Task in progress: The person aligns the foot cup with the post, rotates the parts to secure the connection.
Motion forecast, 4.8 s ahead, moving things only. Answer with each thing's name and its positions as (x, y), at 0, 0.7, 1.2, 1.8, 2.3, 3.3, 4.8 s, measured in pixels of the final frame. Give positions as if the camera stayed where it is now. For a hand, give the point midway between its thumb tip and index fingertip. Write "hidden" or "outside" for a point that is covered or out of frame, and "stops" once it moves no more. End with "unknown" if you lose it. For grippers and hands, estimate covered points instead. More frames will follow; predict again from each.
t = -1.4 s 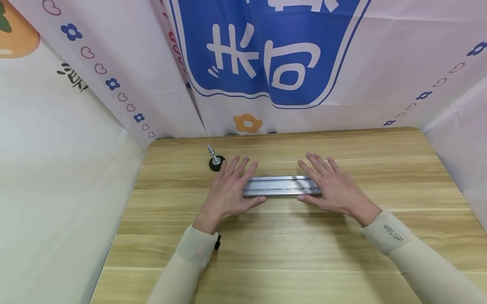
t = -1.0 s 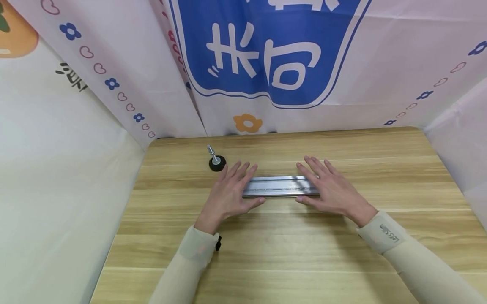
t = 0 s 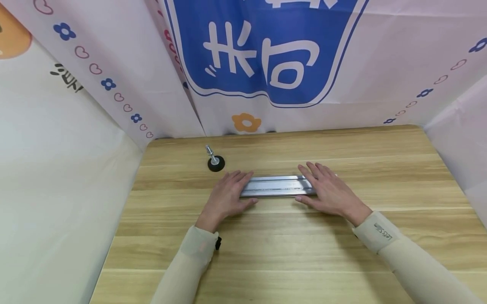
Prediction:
left hand: (248, 186) (243, 188) (243, 188) (242, 185) (240, 181) (240, 171) (238, 154)

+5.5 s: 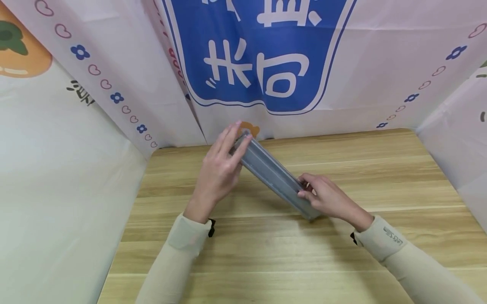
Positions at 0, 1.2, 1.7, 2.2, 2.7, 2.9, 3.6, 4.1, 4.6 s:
silver aluminum post: (277, 176) (278, 168) (277, 168) (280, 168) (282, 169) (284, 170) (287, 173) stops
left hand: (238, 147) (241, 135) (247, 134) (255, 138) (262, 144) (265, 146) (269, 152) (273, 154) (273, 154)

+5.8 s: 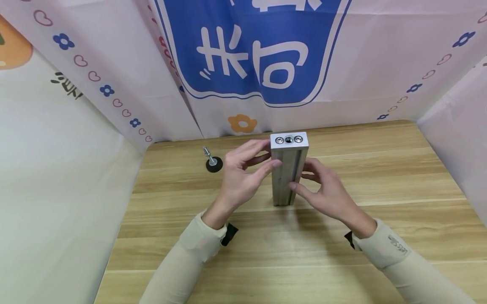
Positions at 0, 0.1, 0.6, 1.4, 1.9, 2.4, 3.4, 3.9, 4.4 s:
left hand: (270, 152) (270, 152) (270, 154) (271, 155) (270, 156) (270, 157) (265, 160) (246, 159) (226, 158)
right hand: (284, 173) (285, 171) (289, 167) (295, 156) (294, 148) (291, 142) stops

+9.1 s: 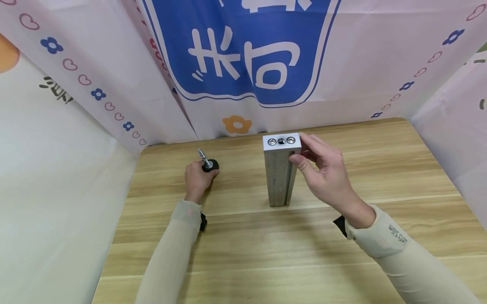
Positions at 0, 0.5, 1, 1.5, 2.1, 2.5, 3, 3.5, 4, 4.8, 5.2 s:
black foot cup with threaded bolt: (208, 163) (209, 163) (209, 165) (210, 162) (211, 159) (212, 156) (214, 155) (216, 155) (214, 154) (212, 145) (210, 141)
left hand: (206, 167) (207, 167) (208, 168) (209, 166) (212, 163) (211, 160) (212, 158) (214, 159) (211, 157) (202, 149) (197, 144)

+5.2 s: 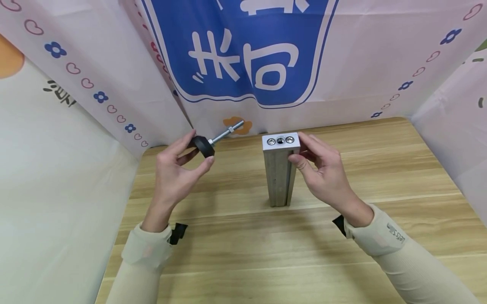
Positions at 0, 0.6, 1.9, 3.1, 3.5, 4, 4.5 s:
black foot cup with threaded bolt: (211, 142) (206, 135) (203, 120) (234, 90) (249, 85) (268, 89) (278, 97)
left hand: (198, 145) (190, 137) (190, 114) (220, 78) (236, 74) (251, 81) (263, 87)

